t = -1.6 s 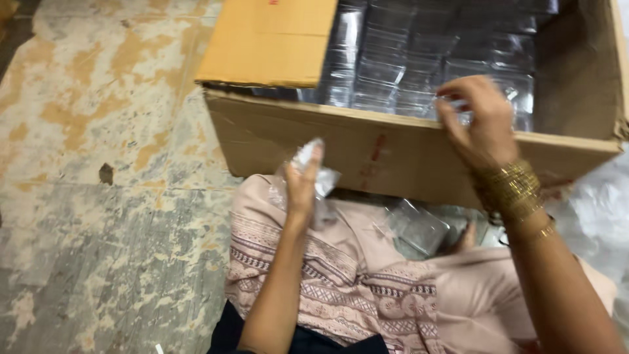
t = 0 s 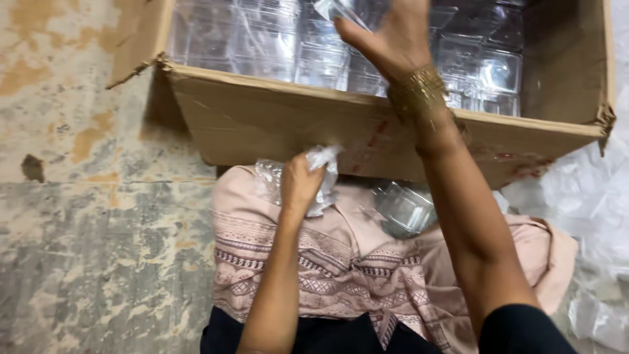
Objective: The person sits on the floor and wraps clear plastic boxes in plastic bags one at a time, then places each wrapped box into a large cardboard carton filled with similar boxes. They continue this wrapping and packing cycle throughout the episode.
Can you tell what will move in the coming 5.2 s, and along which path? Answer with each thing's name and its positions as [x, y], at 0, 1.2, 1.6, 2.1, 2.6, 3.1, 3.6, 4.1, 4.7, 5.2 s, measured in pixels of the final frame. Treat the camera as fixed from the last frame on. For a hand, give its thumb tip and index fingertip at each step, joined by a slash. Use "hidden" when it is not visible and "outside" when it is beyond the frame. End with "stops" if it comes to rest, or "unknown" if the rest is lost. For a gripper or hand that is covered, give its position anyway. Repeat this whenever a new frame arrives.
clear plastic box: hidden [445, 193] [469, 224] stops
clear plastic box: hidden hidden hidden [270, 43] [381, 101] [441, 199] [407, 206] [409, 214] [402, 213] [401, 214]
bunch of thin plastic bags: [318, 177] [341, 191] [355, 194] [349, 191] [350, 199] [392, 225] [370, 232] [371, 236] [373, 238] [377, 240]
left hand: [325, 161]/[320, 154] [343, 181]/[336, 177] [357, 188]/[351, 186] [346, 188]/[342, 186] [358, 173]/[368, 169] [407, 203]/[411, 185] [388, 195]/[401, 190] [402, 211]/[404, 200] [395, 201]/[404, 192] [393, 201]/[401, 192]

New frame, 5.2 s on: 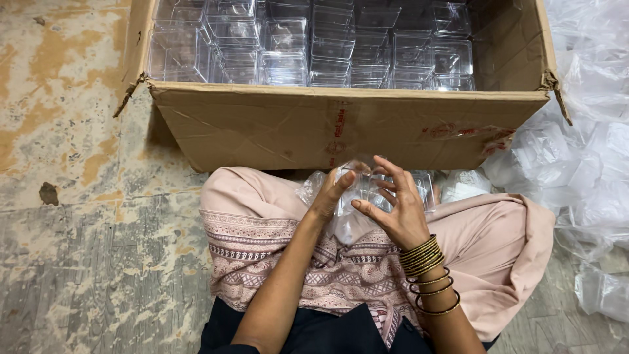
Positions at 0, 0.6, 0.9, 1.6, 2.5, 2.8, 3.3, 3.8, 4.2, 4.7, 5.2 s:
clear plastic box: [362, 188] [363, 186] [361, 186] [366, 181] [368, 186] [366, 185] [364, 184] [365, 183] [361, 183] [362, 183] [379, 187]
bunch of thin plastic bags: [345, 216] [343, 214] [343, 213] [347, 210] [339, 225] [346, 219] [348, 217] [349, 214] [347, 214] [350, 213] [358, 213]
left hand: [350, 175]/[366, 173] [354, 179]/[368, 174] [352, 179]/[368, 174] [363, 194]/[371, 171] [357, 174]/[375, 176] [359, 179]/[373, 171] [356, 177]/[371, 170] [360, 183]/[369, 168] [355, 179]/[366, 167] [357, 181]/[369, 168] [382, 206]/[385, 171]
right hand: [355, 206]/[378, 158] [356, 206]/[381, 157] [355, 207]/[379, 158] [363, 216]/[383, 163] [365, 210]/[385, 180] [371, 205]/[394, 162] [365, 204]/[387, 156] [364, 205]/[391, 156] [361, 207]/[385, 158] [362, 210]/[384, 158] [377, 220]/[404, 169]

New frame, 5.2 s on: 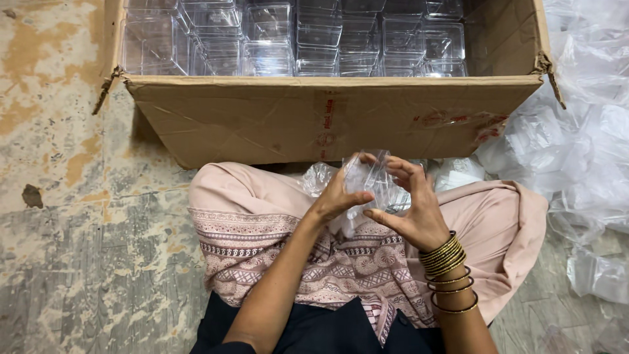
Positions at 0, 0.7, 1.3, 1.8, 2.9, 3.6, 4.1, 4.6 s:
bunch of thin plastic bags: [349, 206] [346, 210] [345, 210] [347, 209] [339, 226] [342, 214] [348, 214] [342, 214]
left hand: [372, 199]/[376, 162] [358, 194]/[370, 166] [369, 199]/[369, 167] [378, 206]/[373, 167] [349, 176]/[381, 175] [358, 184]/[369, 166] stops
right hand: [368, 214]/[394, 160] [362, 219]/[377, 161] [365, 219]/[383, 166] [368, 223]/[384, 170] [370, 217]/[390, 176] [364, 207]/[386, 153] stops

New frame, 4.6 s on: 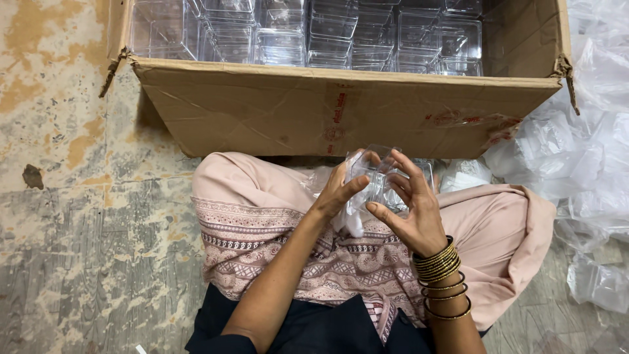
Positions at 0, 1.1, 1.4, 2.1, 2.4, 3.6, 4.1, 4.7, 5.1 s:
clear plastic box: [372, 175] [380, 175] [377, 175] [374, 180] [375, 179] [378, 179] [383, 181] [394, 180] [450, 179]
bunch of thin plastic bags: [350, 211] [359, 207] [361, 207] [359, 208] [361, 204] [363, 200] [356, 188] stops
right hand: [368, 209]/[396, 153] [375, 207]/[407, 150] [371, 207]/[402, 153] [365, 215]/[394, 163] [366, 220]/[394, 167] [370, 214]/[397, 164] [366, 211]/[408, 153] [400, 201]/[420, 163] [443, 191]/[471, 164]

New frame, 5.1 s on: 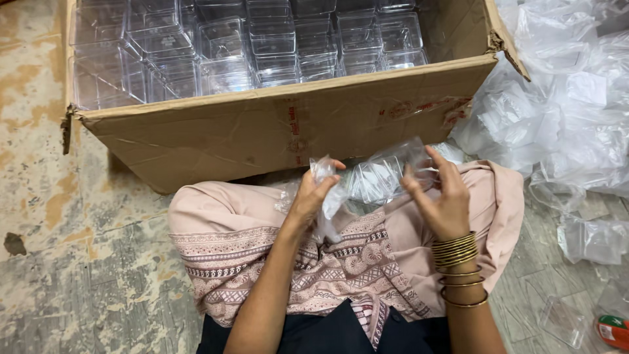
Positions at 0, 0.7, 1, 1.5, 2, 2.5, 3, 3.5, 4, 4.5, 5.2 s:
clear plastic box: [409, 169] [385, 167] [385, 167] [385, 167] [385, 167] [385, 167] [385, 167] [385, 167] [385, 167] [385, 167] [371, 187]
bunch of thin plastic bags: [328, 199] [347, 212] [343, 213] [336, 206] [335, 212] [337, 216] [339, 211] [339, 211] [339, 211] [357, 227] [341, 228]
thin clear plastic bag: hidden [365, 212] [362, 215] [355, 228] [346, 234] [346, 237] [351, 231] [352, 231] [352, 229] [383, 201] [357, 186]
left hand: [337, 178]/[342, 170] [349, 191]/[363, 184] [347, 185]/[363, 184] [359, 195]/[356, 177] [340, 204]/[357, 172] [349, 197]/[364, 179] [362, 193]/[361, 187] [361, 192]/[358, 192] [356, 192]/[356, 184] [371, 192]/[367, 177] [347, 172]/[352, 170]
right hand: [405, 182]/[426, 151] [386, 197]/[390, 195] [377, 200]/[387, 191] [377, 193]/[379, 192] [369, 199]/[379, 182] [372, 198]/[382, 197] [376, 196]/[380, 203] [381, 191]/[381, 194] [383, 201]/[383, 201] [422, 191]/[422, 165] [392, 173]/[384, 162]

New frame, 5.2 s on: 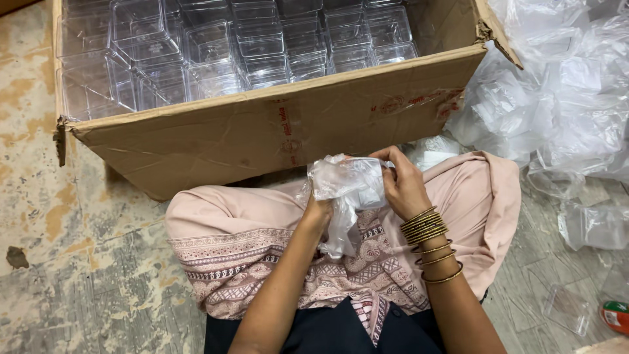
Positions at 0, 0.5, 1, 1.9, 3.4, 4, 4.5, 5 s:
clear plastic box: [366, 184] [354, 197] [359, 209] [515, 146] [526, 90] stops
bunch of thin plastic bags: [339, 226] [331, 231] [339, 220] [348, 198] [342, 199] [343, 200] [344, 221] [348, 221]
thin clear plastic bag: [351, 184] [340, 198] [350, 222] [522, 140] [525, 87] stops
thin clear plastic bag: hidden hidden hidden hidden [358, 204] [356, 206] [361, 216] [386, 211]
left hand: [342, 170]/[348, 167] [347, 181]/[350, 176] [352, 180]/[355, 183] [344, 192]/[351, 175] [353, 181]/[351, 171] [354, 184]/[349, 174] [360, 194]/[360, 186] [367, 209]/[369, 204]
right hand: [386, 169]/[377, 158] [381, 190]/[376, 172] [390, 185]/[380, 184] [565, 118]/[556, 126] [370, 183]/[371, 184] [365, 188]/[368, 185] [410, 172]/[399, 183] [418, 180]/[409, 178]

